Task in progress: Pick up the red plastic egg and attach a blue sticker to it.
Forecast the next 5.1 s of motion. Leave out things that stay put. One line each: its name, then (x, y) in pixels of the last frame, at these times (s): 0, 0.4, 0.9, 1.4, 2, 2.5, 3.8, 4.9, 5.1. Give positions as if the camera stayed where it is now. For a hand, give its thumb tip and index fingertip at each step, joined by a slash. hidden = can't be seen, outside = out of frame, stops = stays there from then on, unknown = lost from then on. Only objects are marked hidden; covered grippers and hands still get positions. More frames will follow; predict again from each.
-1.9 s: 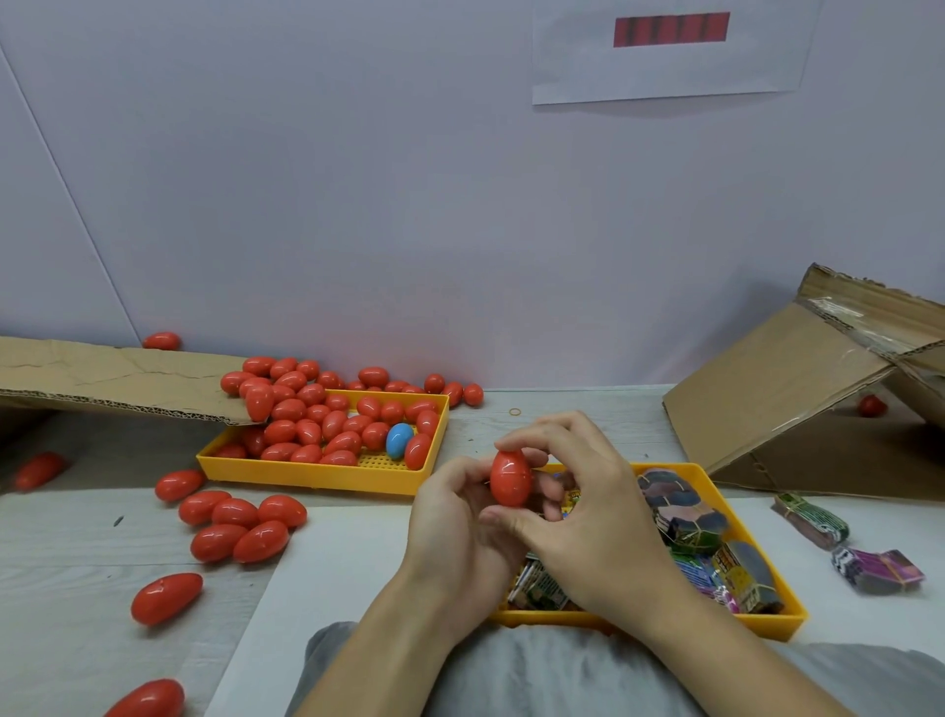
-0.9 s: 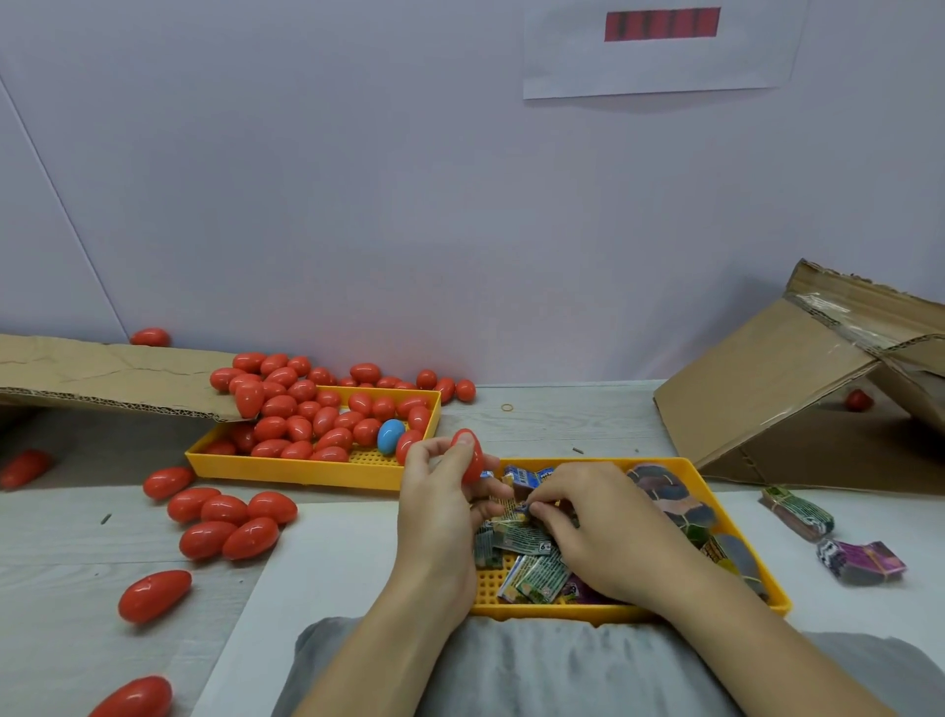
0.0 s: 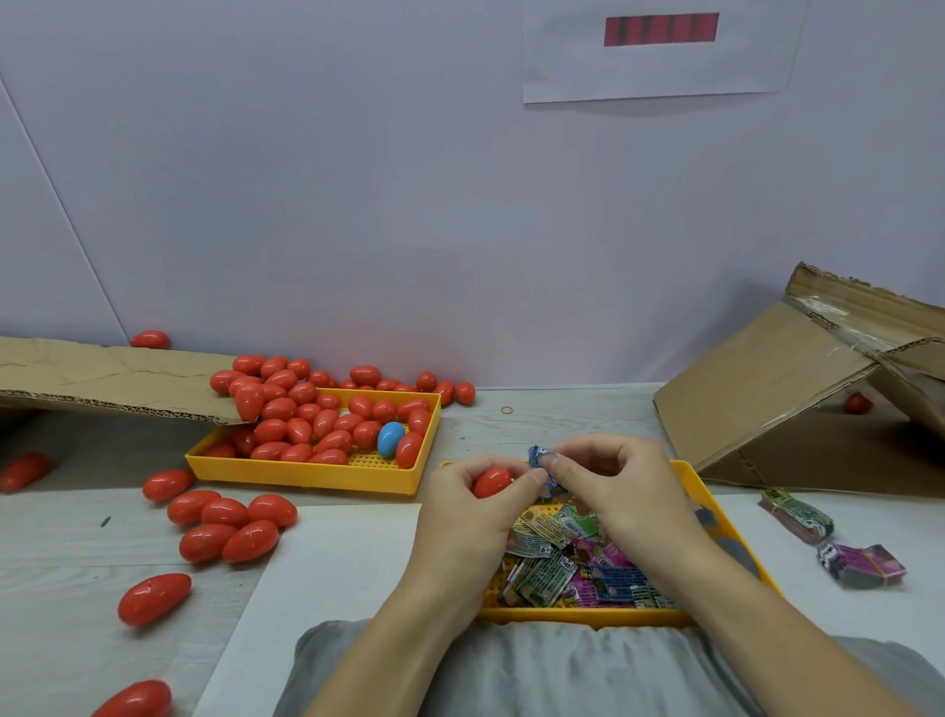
red plastic egg: (492, 482) (481, 474) (491, 484) (494, 493) (506, 515) (491, 481) (504, 488) (510, 466) (516, 468)
blue sticker sleeve: (540, 463) (536, 473) (555, 473) (551, 479) (566, 484) (546, 469) (571, 448) (530, 454) (540, 460)
left hand: (545, 469)/(544, 481) (527, 456)/(531, 474) (556, 457)/(531, 516) (545, 478)/(548, 489) (557, 478)/(549, 499) (537, 463)/(539, 467) (495, 471)/(507, 463) (538, 467)/(518, 449) (549, 475)/(520, 452)
right hand: (539, 453)/(540, 459) (540, 472)/(545, 462) (554, 462)/(534, 452) (562, 487)/(533, 424) (554, 460)/(542, 438) (554, 458)/(547, 426) (577, 433)/(566, 443) (542, 456)/(536, 447) (548, 442)/(543, 442)

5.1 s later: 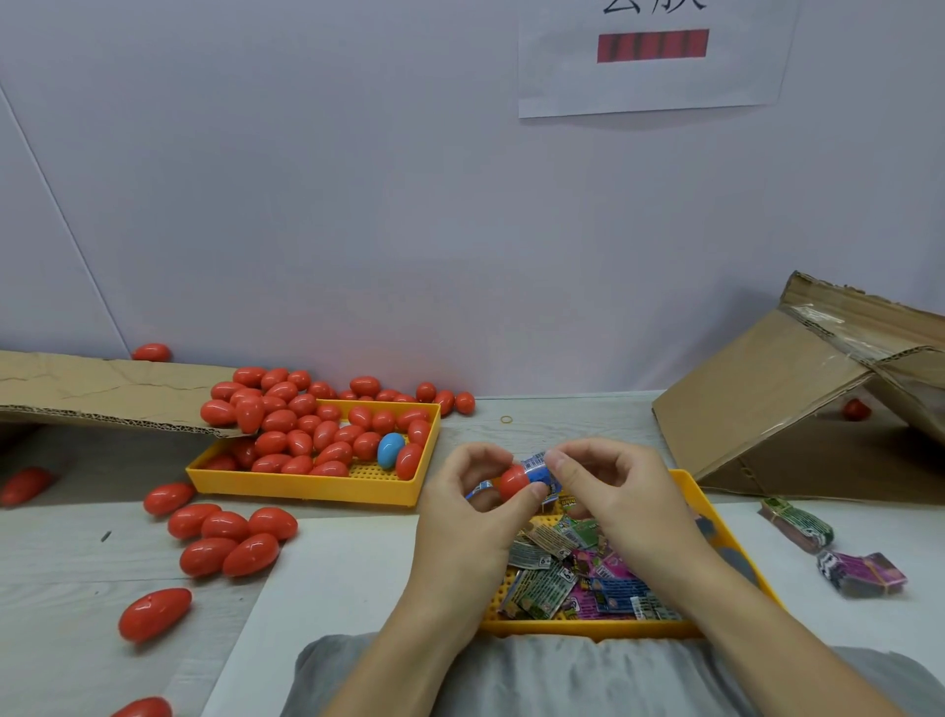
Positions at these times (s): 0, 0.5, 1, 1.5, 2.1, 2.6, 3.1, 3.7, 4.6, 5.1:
blue sticker sleeve: (539, 472) (547, 472) (548, 470) (541, 471) (526, 456) (528, 459) (521, 462) (519, 469) (524, 466) (521, 474)
left hand: (548, 486)/(519, 463) (549, 479)/(532, 457) (554, 484)/(535, 460) (549, 479)/(538, 456) (514, 457)/(513, 451) (540, 464)/(522, 461) (533, 466)/(514, 460) (521, 451)/(552, 487) (505, 445)/(549, 467) (507, 448)/(546, 466)
right hand: (547, 453)/(542, 453) (551, 449)/(544, 454) (554, 449)/(546, 454) (546, 459)/(541, 455) (513, 489)/(530, 431) (497, 505)/(514, 432) (503, 499)/(516, 436) (512, 503)/(509, 450) (507, 496)/(511, 432) (504, 502)/(508, 437)

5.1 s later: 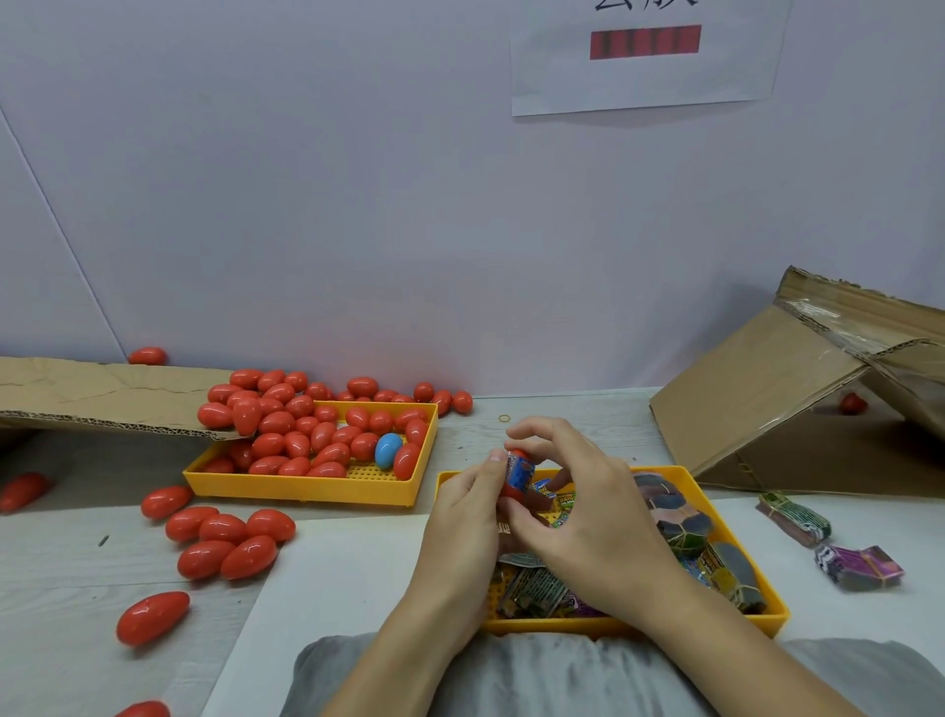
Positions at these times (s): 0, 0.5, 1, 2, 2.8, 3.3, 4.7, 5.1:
red plastic egg: (517, 473) (510, 472) (523, 467) (502, 455) (515, 464) (520, 461) (776, 274) outside
blue sticker sleeve: (518, 472) (510, 469) (525, 465) (502, 455) (515, 461) (522, 458) (765, 271) outside
left hand: (504, 446)/(543, 464) (492, 451)/(544, 473) (512, 446)/(550, 473) (502, 450)/(491, 449) (498, 453)/(538, 465) (511, 445)/(552, 470) (474, 445)/(515, 469) (478, 443)/(523, 465)
right hand: (501, 500)/(504, 435) (490, 501)/(499, 441) (508, 487)/(507, 434) (524, 475)/(515, 426) (504, 487)/(508, 430) (506, 484)/(507, 428) (767, 280)/(746, 278) (666, 373)/(646, 379)

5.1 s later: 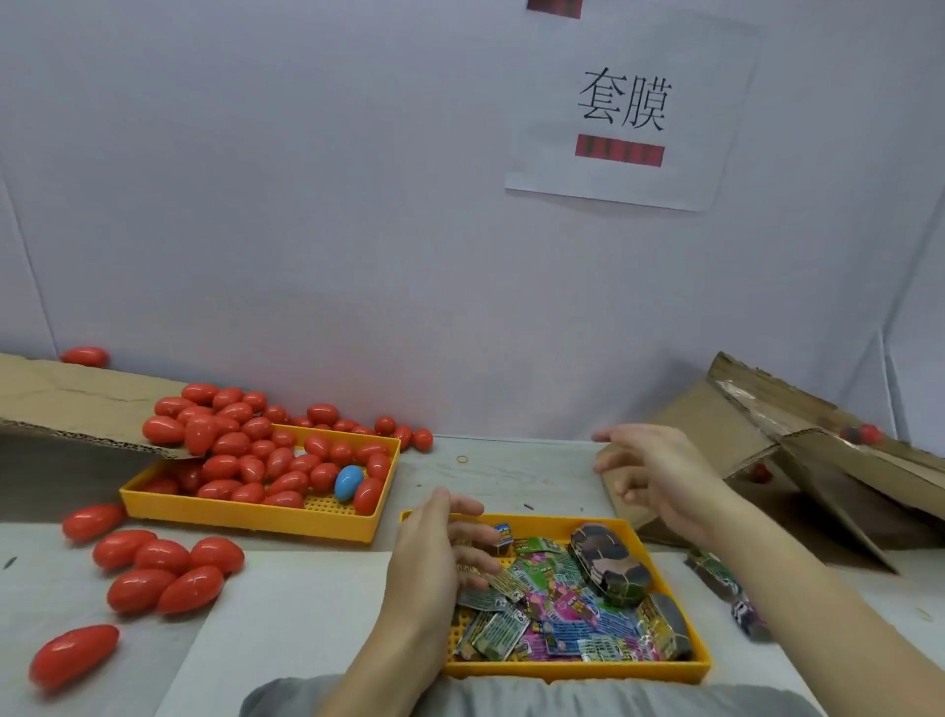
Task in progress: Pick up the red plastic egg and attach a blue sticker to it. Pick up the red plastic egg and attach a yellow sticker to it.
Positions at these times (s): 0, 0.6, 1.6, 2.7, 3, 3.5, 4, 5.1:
red plastic egg: (403, 436) (403, 436) (461, 487) (477, 510) (477, 512) (478, 516) (481, 521) (469, 514)
left hand: (442, 488)/(483, 512) (419, 504)/(451, 505) (444, 491)/(452, 497) (471, 499)/(478, 494) (467, 507)/(486, 498) (479, 496)/(500, 501) (480, 499)/(500, 500) (472, 499)/(480, 495)
right hand: (612, 435)/(594, 439) (414, 431)/(416, 407) (454, 508)/(455, 468) (467, 533)/(477, 493) (465, 539)/(480, 497) (462, 538)/(471, 495) stops

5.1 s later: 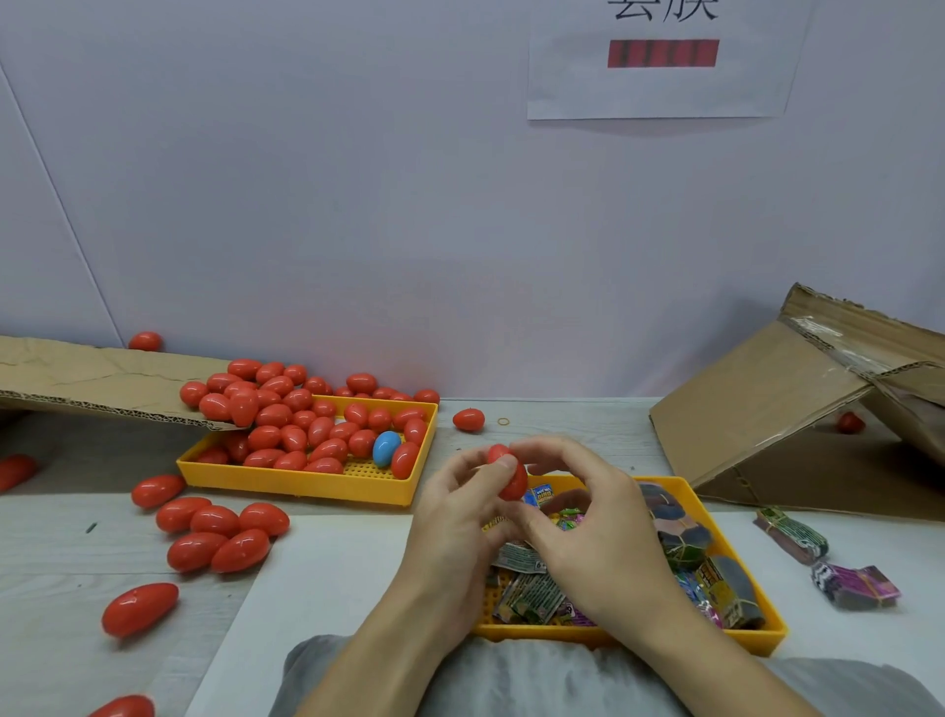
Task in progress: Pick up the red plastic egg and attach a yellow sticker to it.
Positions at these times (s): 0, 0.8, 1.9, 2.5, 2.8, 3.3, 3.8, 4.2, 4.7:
red plastic egg: (508, 472) (464, 467) (471, 491) (470, 490) (480, 500) (490, 498) (514, 542) (489, 504) (498, 517)
yellow sticker sleeve: hidden (541, 546) (533, 481) (529, 475) (536, 478) (556, 481) (551, 488) (544, 490) (553, 479)
left hand: (511, 456)/(521, 452) (485, 456)/(482, 454) (525, 468)/(522, 495) (524, 458)/(518, 498) (509, 444)/(529, 502) (547, 483)/(547, 484) (549, 497)/(559, 526) (543, 483)/(542, 483) (545, 482)/(546, 505)
right hand: (500, 500)/(498, 451) (512, 538)/(530, 538) (548, 457)/(531, 494) (534, 463)/(524, 483) (532, 473)/(533, 490) (563, 467)/(551, 491) (557, 475)/(538, 504) (544, 477)/(521, 506) (550, 469)/(533, 487)

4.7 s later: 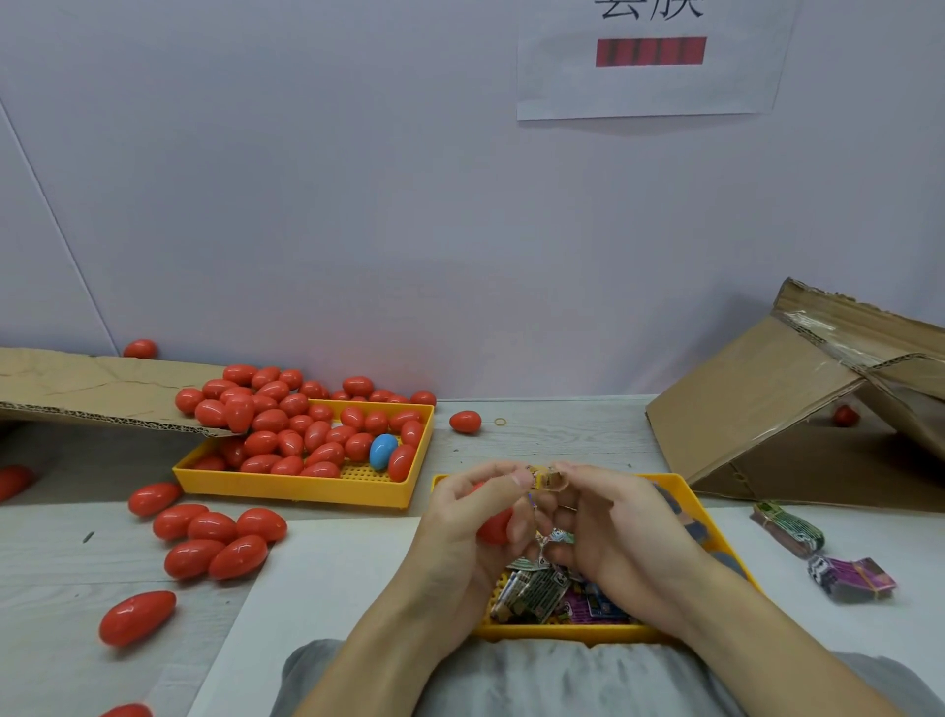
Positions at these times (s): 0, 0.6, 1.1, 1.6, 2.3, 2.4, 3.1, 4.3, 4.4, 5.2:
red plastic egg: (493, 517) (470, 496) (491, 502) (483, 474) (487, 494) (490, 497) (490, 501) (512, 484) (518, 486) (524, 494)
yellow sticker sleeve: (548, 479) (521, 468) (551, 466) (555, 464) (536, 480) (537, 479) (544, 475) stops
left hand: (540, 482)/(541, 505) (523, 472)/(525, 480) (546, 483)/(541, 483) (506, 471)/(508, 460) (544, 484)/(526, 465) (549, 487)/(531, 473) (548, 492)/(541, 504) (525, 493)/(531, 467) (528, 494)/(531, 469) (529, 504)/(540, 479)
right hand: (545, 468)/(529, 487) (532, 463)/(523, 466) (552, 460)/(543, 472) (555, 461)/(547, 471) (540, 470)/(526, 482) (541, 470)/(528, 482) (547, 457)/(536, 473) (545, 472)/(538, 467) stops

